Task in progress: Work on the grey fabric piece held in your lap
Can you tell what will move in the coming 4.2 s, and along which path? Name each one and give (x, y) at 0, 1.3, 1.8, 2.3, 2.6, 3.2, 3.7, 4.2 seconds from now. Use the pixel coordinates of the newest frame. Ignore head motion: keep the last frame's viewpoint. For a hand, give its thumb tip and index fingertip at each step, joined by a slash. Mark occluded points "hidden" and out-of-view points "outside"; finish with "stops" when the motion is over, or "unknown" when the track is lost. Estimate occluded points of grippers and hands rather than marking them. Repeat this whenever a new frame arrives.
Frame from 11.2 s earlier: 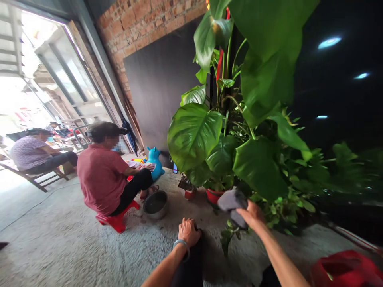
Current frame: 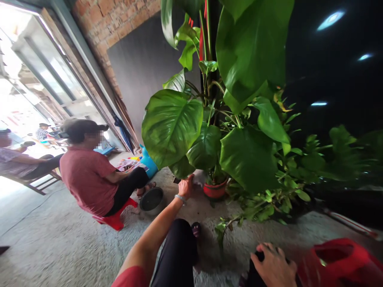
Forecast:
grey cloth: hidden hidden outside (305, 181) (335, 113) (233, 142) (183, 149) (178, 156)

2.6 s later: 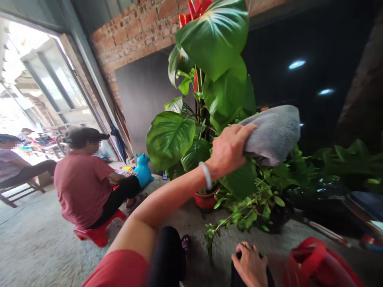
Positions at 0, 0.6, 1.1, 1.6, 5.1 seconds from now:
grey cloth: (271, 134) (216, 151) (179, 157) (174, 163) (215, 209)
left hand: (241, 154)/(254, 138) (198, 164)/(209, 149) (167, 171)/(172, 157) (162, 174)/(164, 165) (206, 214)/(211, 209)

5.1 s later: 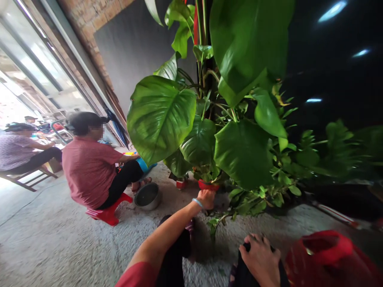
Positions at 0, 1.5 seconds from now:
grey cloth: (220, 199) (306, 96)
left hand: (210, 205)/(215, 198) (260, 138)/(272, 107)

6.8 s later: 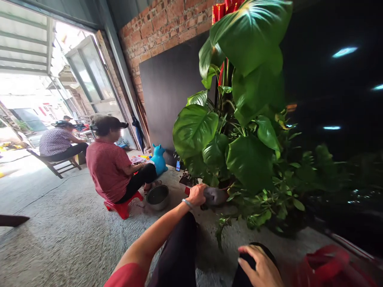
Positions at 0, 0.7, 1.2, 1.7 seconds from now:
grey cloth: (215, 196) (205, 202) (218, 195) (230, 187)
right hand: (242, 253)/(237, 249) (261, 244)/(258, 245) (259, 239)/(257, 244) (262, 240)/(260, 244)

